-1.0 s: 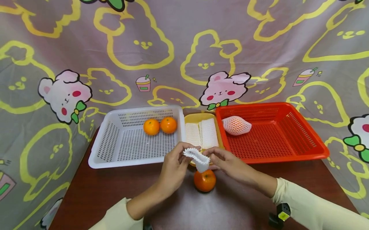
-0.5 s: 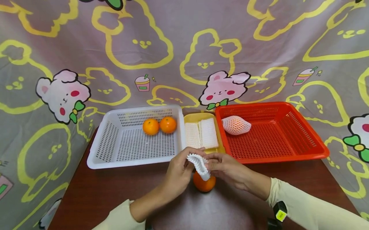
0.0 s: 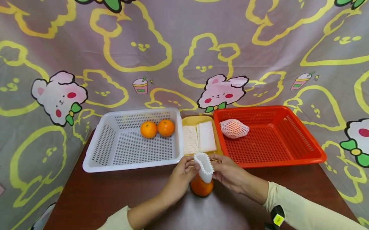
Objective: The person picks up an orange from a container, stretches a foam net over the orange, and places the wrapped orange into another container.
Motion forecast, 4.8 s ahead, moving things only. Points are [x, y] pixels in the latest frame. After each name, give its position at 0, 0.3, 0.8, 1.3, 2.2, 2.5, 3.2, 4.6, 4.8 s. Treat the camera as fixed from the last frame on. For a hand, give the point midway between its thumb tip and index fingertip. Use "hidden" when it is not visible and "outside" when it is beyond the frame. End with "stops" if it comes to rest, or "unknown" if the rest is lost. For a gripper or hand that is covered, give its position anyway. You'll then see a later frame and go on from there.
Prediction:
white foam net: [204, 167] [206, 170] [205, 166] [204, 171] [200, 181] [202, 182] stops
left hand: [199, 161] [199, 163] [198, 165] [195, 166] [189, 172] [189, 171] [190, 173] [193, 176] [193, 174]
right hand: [203, 163] [207, 164] [208, 160] [207, 164] [209, 171] [210, 172] [211, 173] [209, 168] [209, 167]

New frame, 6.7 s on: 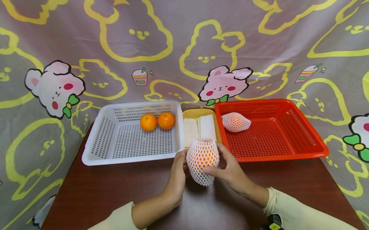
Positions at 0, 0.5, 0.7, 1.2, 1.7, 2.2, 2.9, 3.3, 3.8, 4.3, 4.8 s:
orange: [204, 158] [207, 155] [206, 155] [205, 154] [204, 157] [213, 158] [268, 118] [270, 117] [264, 121] stops
white foam net: [203, 162] [207, 158] [206, 158] [205, 158] [204, 160] [212, 161] [266, 117] [268, 117] [263, 122] stops
left hand: [188, 151] [201, 152] [201, 153] [200, 154] [199, 156] [204, 156] [237, 160] [240, 159] stops
right hand: [205, 155] [210, 153] [209, 154] [209, 153] [207, 157] [215, 159] [268, 118] [271, 118] [264, 121] stops

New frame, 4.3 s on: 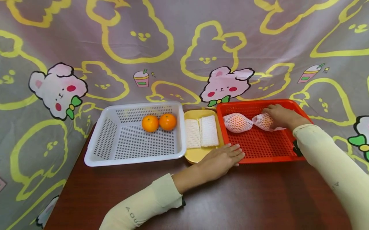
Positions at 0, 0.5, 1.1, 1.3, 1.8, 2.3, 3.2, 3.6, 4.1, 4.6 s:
right hand: [266, 122] [265, 122] [264, 122] [264, 122] [267, 121] [268, 120] [266, 121] [266, 121] [266, 116] [239, 106]

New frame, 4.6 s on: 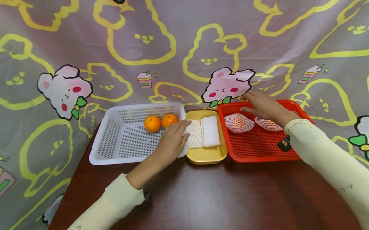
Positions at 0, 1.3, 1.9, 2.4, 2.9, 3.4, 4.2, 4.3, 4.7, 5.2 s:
orange: [170, 120] [168, 123] [165, 116] [176, 123] [195, 134] [207, 151] [208, 174] [209, 176] [209, 184] [210, 187]
left hand: [190, 128] [171, 119] [167, 117] [177, 123] [194, 134] [208, 152] [208, 175] [208, 178] [208, 185] [210, 189]
right hand: [240, 106] [169, 125] [167, 117] [182, 123] [201, 133] [215, 151] [215, 175] [215, 177] [216, 184] [216, 188]

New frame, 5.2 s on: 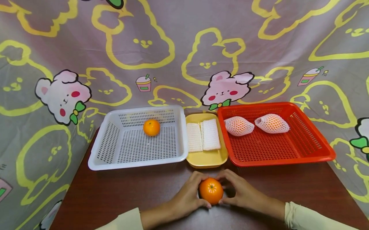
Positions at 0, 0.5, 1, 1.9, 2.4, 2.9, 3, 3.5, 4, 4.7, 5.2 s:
white foam net: [194, 137] [194, 137] [194, 137] [191, 138] [192, 128] [202, 141] [203, 145] [208, 157] [211, 169] [207, 174] [208, 175]
left hand: [211, 193] [212, 193] [211, 192] [211, 193] [211, 193] [211, 192] [210, 192] [202, 169] [205, 169] [206, 166] [207, 166]
right hand: [217, 192] [217, 190] [196, 138] [194, 131] [194, 122] [209, 136] [212, 140] [213, 151] [213, 165] [215, 176] [212, 170]

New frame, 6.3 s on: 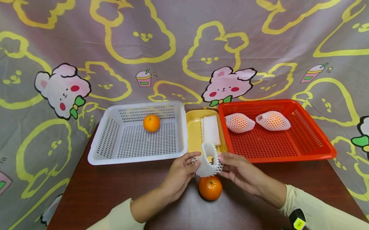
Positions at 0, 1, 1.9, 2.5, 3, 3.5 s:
white foam net: [208, 161] [209, 178] [211, 185] [210, 185] [209, 184] [209, 187]
left hand: [201, 159] [198, 166] [198, 174] [199, 177] [199, 184] [200, 185]
right hand: [218, 158] [220, 168] [220, 177] [221, 175] [220, 178] [218, 185]

